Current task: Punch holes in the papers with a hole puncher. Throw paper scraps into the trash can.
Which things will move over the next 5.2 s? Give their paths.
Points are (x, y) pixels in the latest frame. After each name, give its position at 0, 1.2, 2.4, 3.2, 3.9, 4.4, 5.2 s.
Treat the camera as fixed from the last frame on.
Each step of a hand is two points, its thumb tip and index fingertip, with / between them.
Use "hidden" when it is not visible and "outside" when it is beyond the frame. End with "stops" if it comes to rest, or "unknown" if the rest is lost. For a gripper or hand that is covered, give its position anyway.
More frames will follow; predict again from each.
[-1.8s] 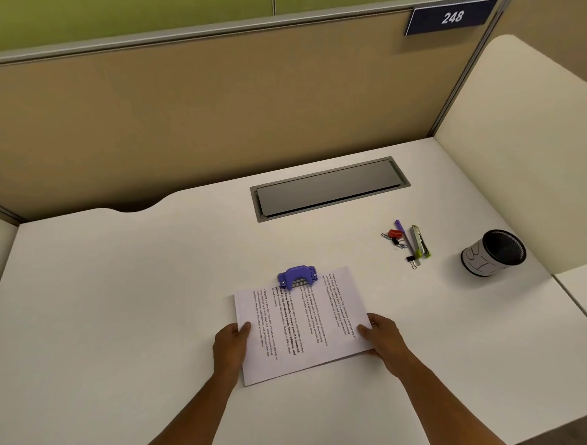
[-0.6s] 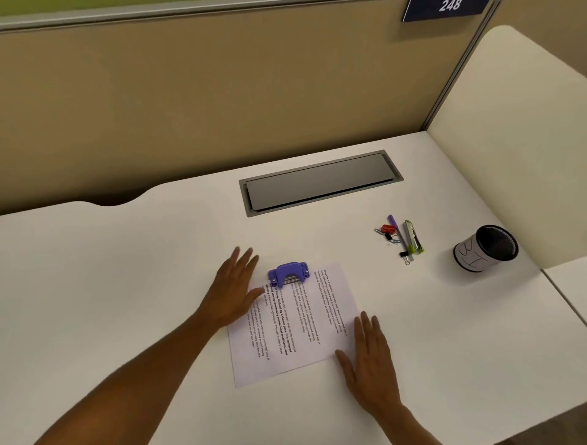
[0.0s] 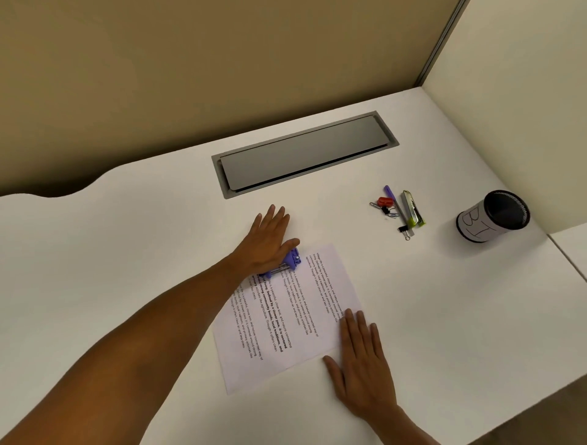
stack of printed white papers: (284, 316) (285, 317) (288, 315) (289, 319) (301, 365) (307, 402) (315, 405)
left hand: (294, 241)/(285, 214) (294, 226)/(277, 205) (296, 222)/(281, 203) (251, 305)/(234, 275) (263, 354)/(248, 318) (257, 402)/(249, 375) (272, 401)/(263, 377)
right hand: (328, 355)/(345, 317) (328, 356)/(344, 319) (328, 356)/(345, 318) (329, 356)/(345, 319) (347, 397)/(360, 358) (348, 412)/(366, 368) (378, 409)/(391, 367)

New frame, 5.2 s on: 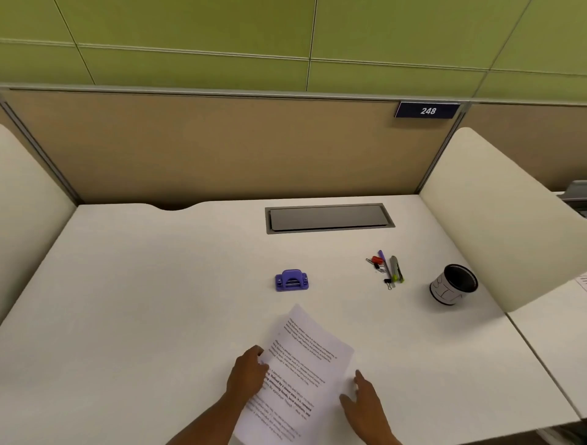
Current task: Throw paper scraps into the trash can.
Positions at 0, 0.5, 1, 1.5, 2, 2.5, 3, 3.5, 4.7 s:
stack of printed white papers: (295, 381) (288, 356) (280, 317) (281, 318) (283, 321) (281, 317) (276, 302) (251, 313) (176, 374)
left hand: (266, 364)/(263, 351) (257, 344)/(258, 337) (250, 329)/(249, 314) (250, 324)/(249, 311) (245, 326)/(250, 315) (250, 332)/(249, 316) (237, 314)/(243, 303) (205, 312)/(208, 310) (125, 364)/(128, 362)
right hand: (341, 394)/(359, 372) (325, 347)/(319, 345) (317, 312)/(309, 307) (313, 320)/(305, 310) (316, 323)/(305, 315) (309, 325)/(303, 313) (313, 307)/(302, 300) (287, 305)/(281, 311) (210, 352)/(210, 364)

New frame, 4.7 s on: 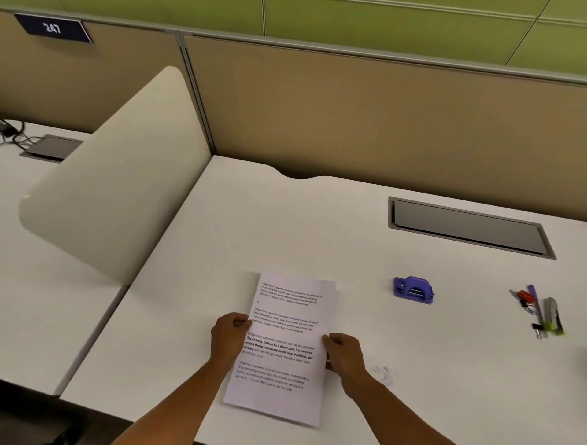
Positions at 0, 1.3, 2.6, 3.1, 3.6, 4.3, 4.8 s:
stack of printed white papers: (285, 345) (286, 343) (276, 334) stops
small white paper scraps: (382, 375) (382, 375) (382, 375) (382, 375) (382, 375) (382, 375) (403, 377)
left hand: (248, 322)/(249, 320) (267, 350)/(256, 331) (398, 407)/(366, 359) (403, 391)/(390, 347) (381, 378)/(368, 340) stops
right hand: (324, 340)/(322, 351) (333, 372)/(333, 356) (421, 415)/(457, 393) (421, 426)/(432, 390) (399, 399)/(410, 363) (419, 397)/(429, 361) (415, 375)/(411, 364)

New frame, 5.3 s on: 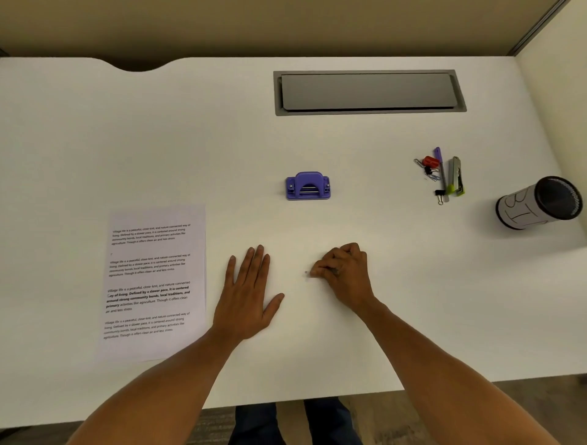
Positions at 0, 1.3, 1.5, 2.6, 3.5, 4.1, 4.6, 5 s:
small white paper scraps: (312, 273) (571, 196) (570, 196) hidden hidden hidden hidden hidden
small white paper scraps: hidden (306, 275) (306, 275) hidden (301, 273) (379, 257) outside (571, 197)
right hand: (316, 267)/(312, 269) (586, 205)/(573, 200) (586, 199)/(583, 191) (297, 299)/(314, 271) (303, 268)/(303, 267) (386, 254)/(383, 249) outside (576, 200)/(576, 194)

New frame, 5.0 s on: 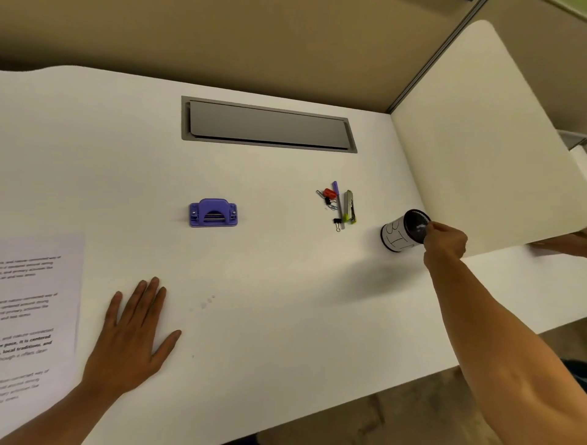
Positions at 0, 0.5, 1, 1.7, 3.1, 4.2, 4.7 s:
right hand: (429, 228)/(429, 224) (342, 241)/(355, 228) (179, 350)/(229, 287) (213, 299)/(245, 278) (229, 296)/(227, 290) (215, 299)/(209, 287) (213, 298)/(214, 297)

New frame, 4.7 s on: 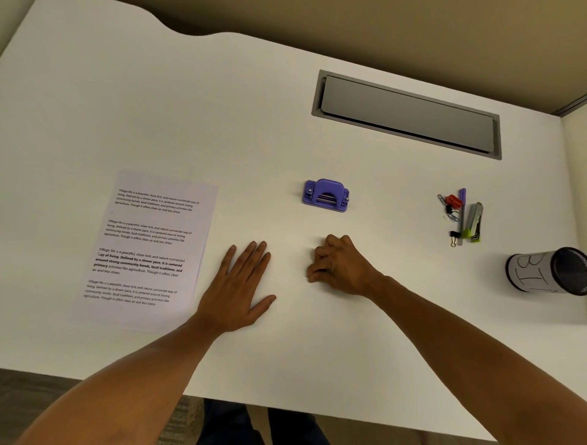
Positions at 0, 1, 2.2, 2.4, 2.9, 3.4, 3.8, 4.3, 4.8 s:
small white paper scraps: (309, 276) (584, 265) hidden hidden hidden hidden hidden hidden hidden
small white paper scraps: hidden (304, 278) (304, 278) (302, 278) (320, 256) (331, 255) (481, 251) (575, 272) hidden
left hand: (271, 294)/(265, 252) (268, 297)/(263, 255) (270, 295)/(265, 253) (270, 294)/(265, 253) (269, 294)/(265, 253) (269, 294)/(264, 253) (271, 293)/(260, 257) (300, 293)/(283, 260) (304, 293)/(288, 255)
right hand: (308, 277)/(309, 276) (586, 268)/(584, 265) (306, 280)/(303, 268) (304, 277)/(302, 270) (329, 254)/(320, 258) (343, 254)/(339, 256) (492, 253)/(484, 254) outside (543, 266)/(546, 262)

